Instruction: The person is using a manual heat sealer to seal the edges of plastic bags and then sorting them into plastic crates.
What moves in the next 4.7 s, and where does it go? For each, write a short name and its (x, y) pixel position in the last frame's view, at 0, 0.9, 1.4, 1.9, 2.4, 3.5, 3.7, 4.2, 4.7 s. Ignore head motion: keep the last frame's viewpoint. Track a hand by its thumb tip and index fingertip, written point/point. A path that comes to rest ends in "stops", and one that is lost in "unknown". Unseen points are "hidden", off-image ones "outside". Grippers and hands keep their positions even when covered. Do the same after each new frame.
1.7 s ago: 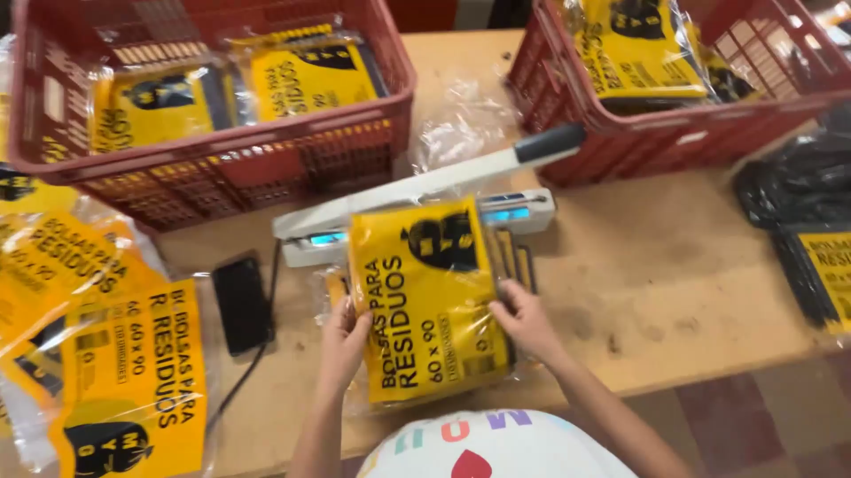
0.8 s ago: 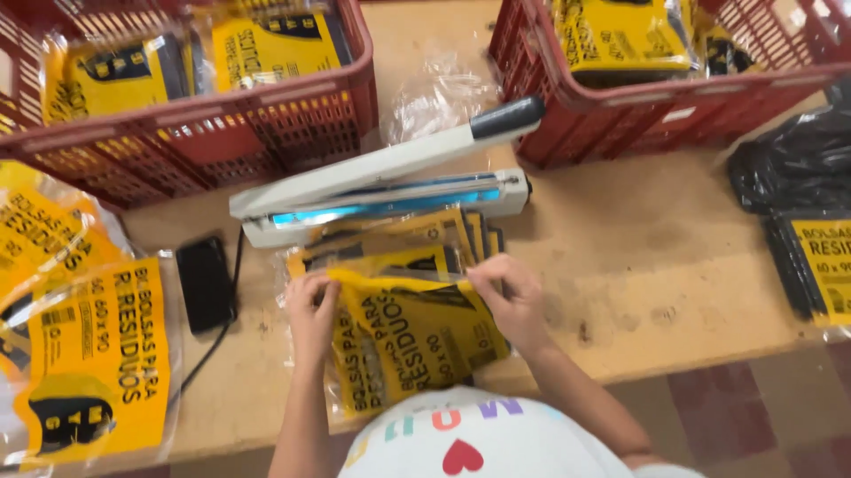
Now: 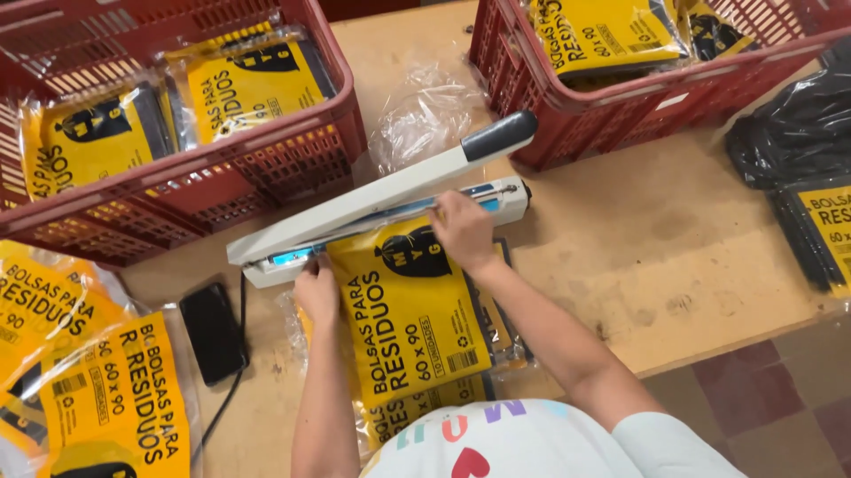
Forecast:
white heat sealer with black-tipped lever: (386, 194) (377, 212) (376, 211) (375, 212) (382, 204) (379, 189) stops
yellow 60x90 trash bag pack: (406, 312) (409, 318) (408, 321) (407, 313) (404, 307) (570, 77) (612, 20) stops
yellow 60x90 trash bag pack: (425, 405) (425, 405) (425, 405) (425, 405) (425, 405) (403, 348) (408, 344) (411, 324) (413, 307)
left hand: (327, 256)/(332, 260) (329, 260)/(335, 277) (359, 262)/(347, 280) (363, 273)/(346, 284) (359, 276)/(349, 282) (348, 316)/(329, 313) (341, 322)/(325, 325) (330, 297)/(335, 299) (332, 263)/(333, 264)
right hand: (424, 211)/(437, 209) (377, 186)/(409, 194) (376, 187)/(410, 196) (377, 187)/(410, 196) (387, 183)/(402, 184) unknown

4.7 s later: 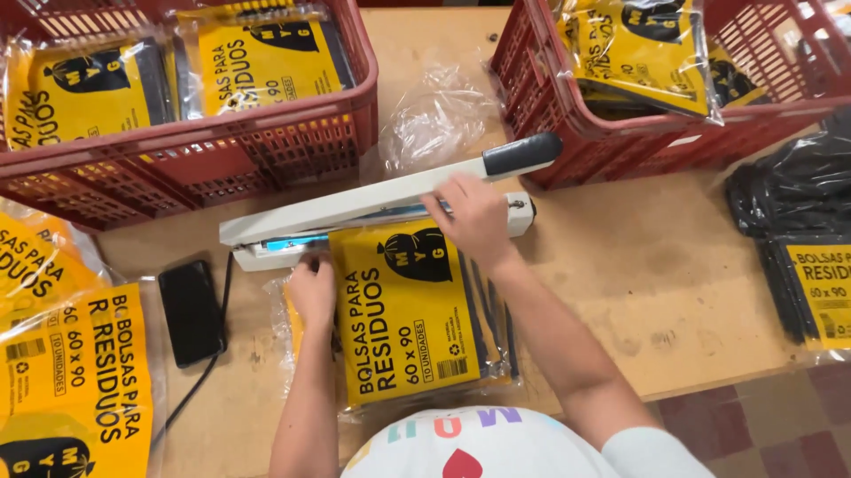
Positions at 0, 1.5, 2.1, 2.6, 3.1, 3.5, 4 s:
white heat sealer with black-tipped lever: (392, 193) (371, 211) (392, 206) (389, 189) stops
yellow 60x90 trash bag pack: (406, 312) (405, 302) (405, 302) (403, 306) (389, 304) (401, 329) (652, 31)
yellow 60x90 trash bag pack: (270, 64) (270, 64) (281, 63) (163, 2) (141, 276) (268, 348) (357, 332)
left hand: (330, 258)/(330, 258) (236, 88)/(208, 82) (196, 46)/(189, 56) outside outside/(15, 319) (164, 363)/(171, 364) (257, 383)/(258, 384)
right hand: (424, 192)/(437, 200) (397, 192)/(420, 200) (403, 181)/(431, 196) (424, 271)/(450, 240) (431, 281)/(461, 259) (447, 316)/(458, 310) (769, 51)/(840, 28)

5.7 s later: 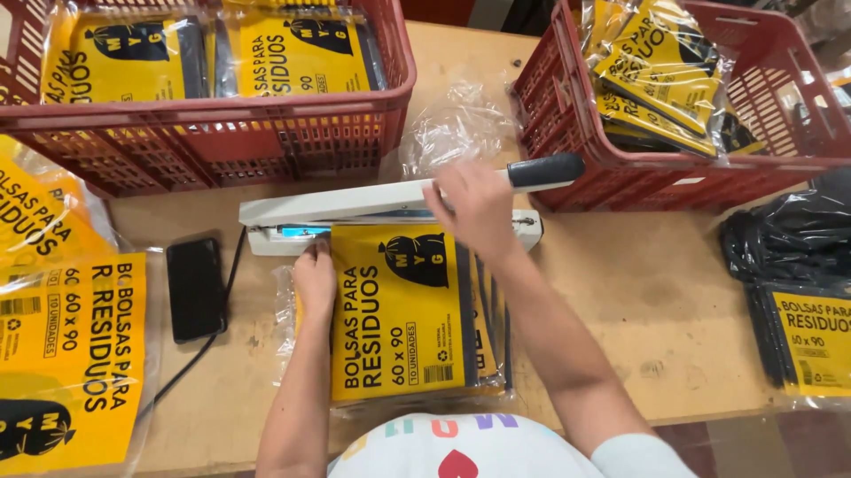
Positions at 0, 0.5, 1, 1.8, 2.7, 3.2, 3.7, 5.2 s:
white heat sealer with black-tipped lever: (410, 195) (395, 211) (389, 210) (400, 209) (415, 185) stops
yellow 60x90 trash bag pack: (402, 312) (398, 315) (400, 311) (400, 311) (392, 315) (399, 330) (779, 62) hidden
yellow 60x90 trash bag pack: (120, 60) (120, 60) (120, 60) (119, 59) (170, 51) (163, 58) (188, 35) (372, 321)
left hand: (327, 245)/(331, 245) (322, 248)/(330, 257) (245, 108)/(234, 122) (200, 78)/(180, 70) (250, 107)/(212, 102) (219, 108)/(208, 117) (193, 42)/(185, 45) (310, 327)/(293, 319)
right hand: (429, 183)/(436, 189) (407, 191)/(426, 203) (403, 195)/(430, 205) (407, 191)/(433, 197) (431, 274)/(468, 252) (465, 309)/(452, 297) outside (451, 283)/(448, 273)

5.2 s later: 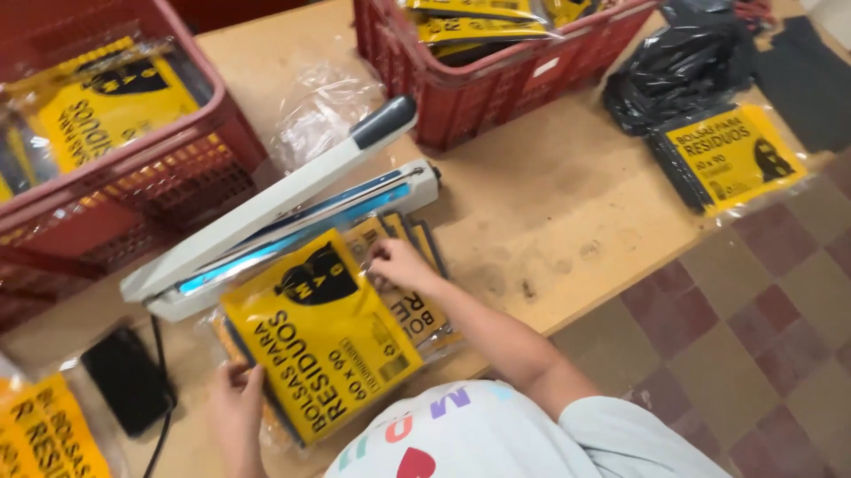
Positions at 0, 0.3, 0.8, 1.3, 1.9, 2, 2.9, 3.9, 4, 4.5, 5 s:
white heat sealer with black-tipped lever: (273, 202) (273, 202) (273, 202) (283, 195) (289, 220) (290, 220) (292, 219) (282, 196) stops
yellow 60x90 trash bag pack: (319, 335) (339, 331) (351, 310) (346, 307) (346, 310) (347, 310) (342, 303) (363, 322) (364, 322) (378, 312) outside
left hand: (264, 367)/(246, 368) (266, 325)/(256, 329) (244, 279)/(249, 281) (244, 277)/(250, 279) (263, 281)/(268, 294) (272, 287)/(275, 307) (296, 303)/(277, 309) (268, 302)/(271, 297) (267, 302)/(271, 298) (269, 309)/(273, 310) (258, 325)/(263, 320)
right hand: (373, 267)/(368, 260) (360, 245)/(363, 241) (378, 214)/(382, 218) (271, 179)/(288, 164) (291, 201)/(322, 202) (291, 201)/(321, 200) (298, 191)/(318, 189) (404, 300)/(398, 285) (406, 300)/(402, 285) (437, 276)/(429, 273) outside

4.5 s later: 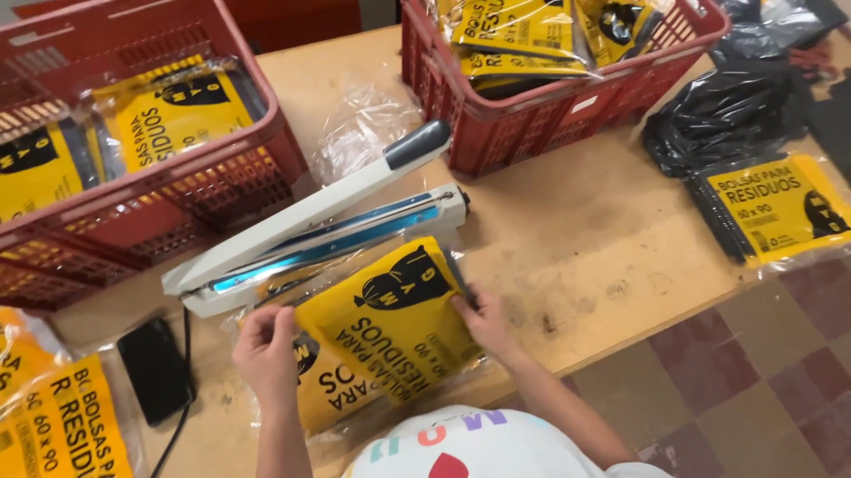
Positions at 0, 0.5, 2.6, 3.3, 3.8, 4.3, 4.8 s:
yellow 60x90 trash bag pack: (392, 325) outside (499, 20) stops
yellow 60x90 trash bag pack: (179, 117) (179, 117) (177, 95) (344, 310) (351, 357) (377, 339) (360, 317)
left hand: (289, 312)/(292, 313) (278, 326)/(282, 322) (170, 122)/(189, 116) (338, 365)/(343, 351) (279, 359)/(253, 348) (284, 302)/(294, 301) (264, 277)/(271, 280)
right hand: (454, 296)/(446, 291) outside (381, 286)/(376, 294) (394, 242)/(379, 251) (369, 293)/(363, 299) (398, 249)/(398, 244) (387, 216)/(397, 216)

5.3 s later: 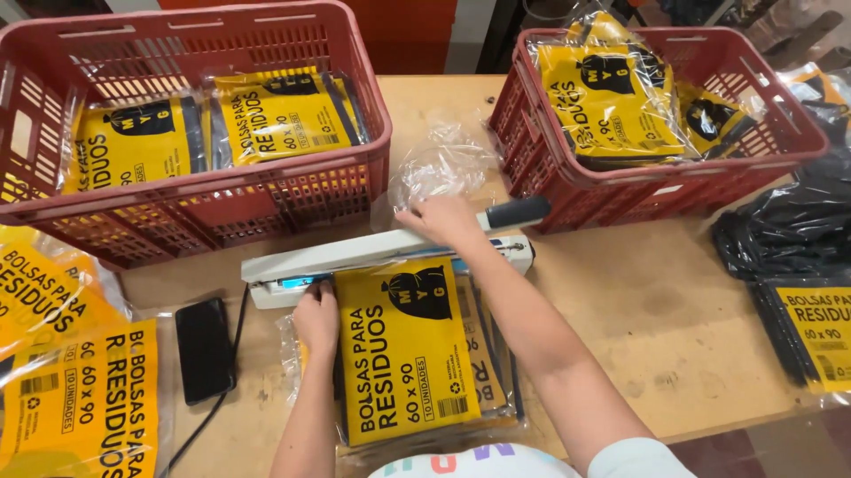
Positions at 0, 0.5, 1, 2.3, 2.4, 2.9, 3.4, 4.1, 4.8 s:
white heat sealer with black-tipped lever: (396, 240) (389, 253) (392, 259) (395, 225) stops
yellow 60x90 trash bag pack: (406, 348) (403, 355) (405, 350) (407, 372) (404, 378) (432, 398) (495, 339) (598, 99) hidden
left hand: (326, 283)/(329, 287) (341, 294)/(339, 305) (364, 314)/(358, 322) (366, 368)/(368, 363) (362, 376)/(363, 370) (377, 393)/(374, 376) (445, 373)/(425, 332) (368, 405)/(363, 383) unknown
right hand: (394, 215)/(417, 222) (394, 235)/(423, 247) (396, 238)/(430, 248) (383, 303)/(390, 284) (385, 306)/(401, 302) (453, 350)/(483, 335) (553, 346)/(540, 344) (563, 87)/(591, 38) (153, 139)/(202, 115)

